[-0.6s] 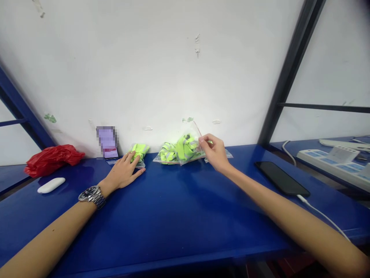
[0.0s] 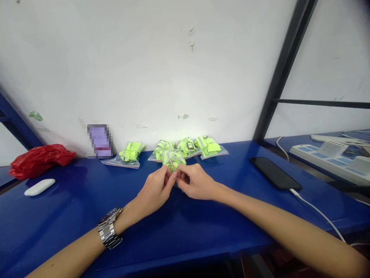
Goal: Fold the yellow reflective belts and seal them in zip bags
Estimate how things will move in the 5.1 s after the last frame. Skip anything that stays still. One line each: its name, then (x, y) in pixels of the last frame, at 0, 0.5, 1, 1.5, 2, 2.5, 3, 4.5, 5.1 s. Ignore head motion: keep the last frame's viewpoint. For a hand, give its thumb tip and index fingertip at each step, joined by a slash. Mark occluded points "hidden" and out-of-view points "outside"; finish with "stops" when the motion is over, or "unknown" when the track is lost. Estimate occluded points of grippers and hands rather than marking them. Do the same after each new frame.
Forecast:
yellow reflective belt with black buckle: (173, 160) (175, 162) (174, 163) (177, 162) (172, 162) (169, 168) (165, 178) (185, 176) (186, 175)
clear plastic zip bag: (173, 163) (175, 166) (174, 166) (176, 165) (177, 163) (174, 168) (170, 179) hidden (136, 155)
left hand: (176, 175)/(171, 182) (173, 181)/(175, 188) (174, 182)/(174, 188) (160, 177)/(157, 185) (152, 162)/(153, 159) (155, 160)/(158, 161) (147, 161)/(145, 172) unknown
right hand: (179, 180)/(180, 182) (179, 184)/(180, 188) (180, 183)/(183, 189) (191, 161)/(198, 167) (191, 154)/(187, 157) (187, 156)/(191, 163) (175, 184)/(177, 183) (190, 158)/(192, 163) (190, 157)/(195, 163)

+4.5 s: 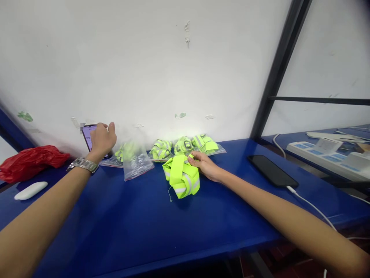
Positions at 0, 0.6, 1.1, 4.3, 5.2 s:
yellow reflective belt with black buckle: (182, 176) (182, 175) (181, 176) (167, 148) (170, 155)
clear plastic zip bag: hidden (131, 156) (136, 148) hidden (131, 155)
right hand: (187, 158)/(189, 162) (187, 157)/(192, 163) (186, 156)/(189, 161) (181, 164)/(180, 153) (181, 186)/(176, 172)

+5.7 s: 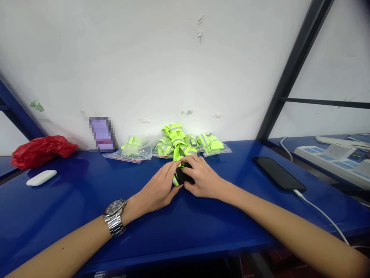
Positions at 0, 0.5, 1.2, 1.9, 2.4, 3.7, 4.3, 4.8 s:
yellow reflective belt with black buckle: (177, 151) (176, 150) (179, 151) (180, 152) (180, 153) (182, 148) (185, 149) (182, 147)
left hand: (179, 185)/(182, 164) (176, 182)/(177, 161) (174, 180)/(172, 158) (175, 181)/(174, 160) (175, 182)/(175, 161) (186, 185)/(193, 182) (177, 146)/(184, 147) (172, 145)/(172, 144)
right hand: (187, 180)/(184, 178) (189, 180)/(180, 169) (199, 168)/(194, 150) (197, 173)/(189, 155) (193, 176)/(186, 157) (190, 169)/(190, 150) (190, 174)/(186, 157) (175, 200)/(168, 191)

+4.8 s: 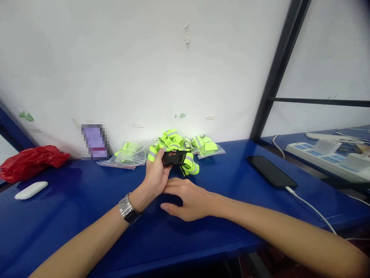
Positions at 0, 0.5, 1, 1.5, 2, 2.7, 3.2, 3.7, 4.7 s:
yellow reflective belt with black buckle: (173, 152) (175, 152) (175, 153) (172, 157) (173, 159) (171, 158) (174, 156) (176, 157) (177, 159)
left hand: (163, 150)/(164, 149) (176, 164)/(173, 161) (171, 178)/(179, 173) (179, 172)/(179, 168) (180, 179)/(179, 179) (176, 187)/(179, 185) (177, 184)/(176, 179) (180, 190)/(177, 183) (175, 179)/(177, 178)
right hand: (166, 206)/(159, 197) (184, 160)/(185, 158) (187, 171)/(184, 167) (171, 196)/(176, 178) (173, 199)/(173, 182) (174, 186)/(168, 174) (178, 184)/(170, 172) (184, 191)/(173, 168) (183, 183)/(173, 177)

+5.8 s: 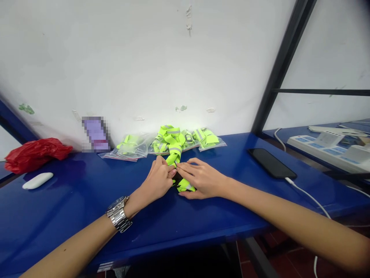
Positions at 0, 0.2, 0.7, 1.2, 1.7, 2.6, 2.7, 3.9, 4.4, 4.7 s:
yellow reflective belt with black buckle: (175, 154) (174, 154) (173, 153) (174, 154) (176, 176) (179, 173) (179, 171) (175, 172) (182, 169) (182, 167)
left hand: (173, 170)/(175, 178) (174, 170)/(173, 174) (172, 178)/(173, 175) (171, 170)/(171, 175) (172, 175)/(166, 185) (180, 196)/(181, 179) (180, 194)/(181, 177) (177, 166)/(170, 177) (176, 169)/(183, 161) (181, 175)/(181, 162)
right hand: (180, 195)/(176, 173) (180, 195)/(177, 173) (181, 169)/(177, 168) (182, 165)/(184, 168) (183, 167)/(192, 181) (187, 173)/(183, 168) (182, 194)/(178, 170) (177, 185)/(173, 163) (182, 178)/(179, 159) (183, 182)/(180, 160)

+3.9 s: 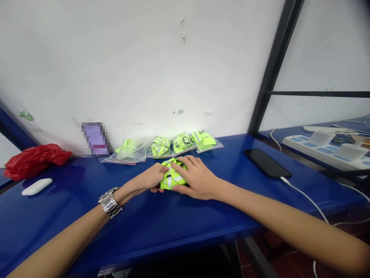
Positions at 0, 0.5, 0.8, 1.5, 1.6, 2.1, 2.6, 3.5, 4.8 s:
yellow reflective belt with black buckle: (173, 175) (180, 171) (180, 170) (174, 175) (174, 173) (173, 174) (179, 184) (174, 174) (177, 173)
left hand: (175, 168)/(168, 180) (174, 172)/(180, 163) (178, 177)/(179, 164) (173, 162)/(169, 167) (173, 161)/(169, 164) (170, 159)/(171, 157) (177, 208)/(183, 160) (168, 188)/(176, 166) (171, 175)/(176, 163)
right hand: (175, 187)/(170, 166) (180, 180)/(176, 161) (181, 183)/(178, 162) (177, 168)/(173, 158) (176, 166)/(174, 157) (173, 161)/(170, 160) (182, 173)/(183, 176) (178, 189)/(178, 179) (180, 191)/(167, 164)

